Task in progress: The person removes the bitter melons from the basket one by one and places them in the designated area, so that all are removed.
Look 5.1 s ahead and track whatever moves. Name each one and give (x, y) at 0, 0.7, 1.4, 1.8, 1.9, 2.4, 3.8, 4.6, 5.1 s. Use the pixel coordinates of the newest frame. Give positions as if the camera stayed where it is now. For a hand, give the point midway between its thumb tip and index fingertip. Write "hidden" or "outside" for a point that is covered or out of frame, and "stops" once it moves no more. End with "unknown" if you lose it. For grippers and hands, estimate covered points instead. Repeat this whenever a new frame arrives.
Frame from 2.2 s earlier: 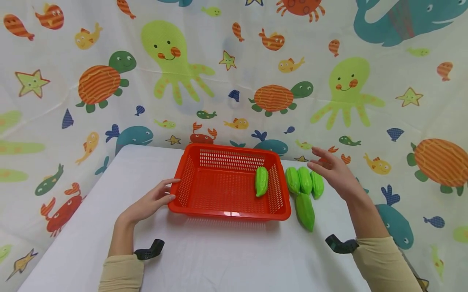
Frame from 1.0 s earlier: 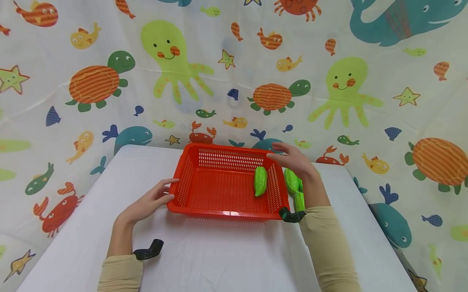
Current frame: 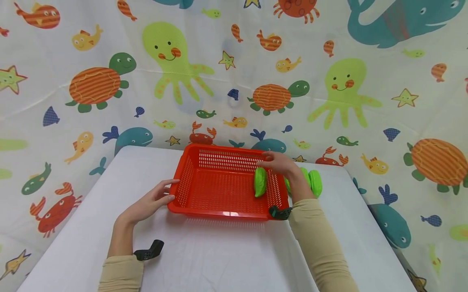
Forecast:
green toy bitter melon: (260, 182) (260, 182) (246, 180) (247, 182) (249, 183) (243, 181) (219, 183) (214, 181) (210, 179)
right hand: (255, 160) (250, 170) (243, 175) (238, 177) (237, 177) (232, 176) (209, 179) (204, 176) (202, 173)

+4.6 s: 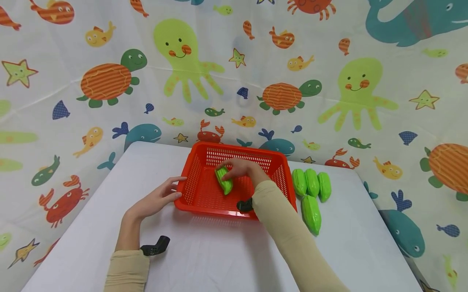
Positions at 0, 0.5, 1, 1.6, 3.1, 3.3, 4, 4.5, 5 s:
green toy bitter melon: (224, 181) (220, 178) (219, 177) (221, 170) (278, 172) (289, 181) (321, 207) (331, 219) (331, 227)
right hand: (214, 176) (211, 173) (211, 172) (215, 164) (275, 167) (287, 174) (320, 199) (331, 212) (329, 219)

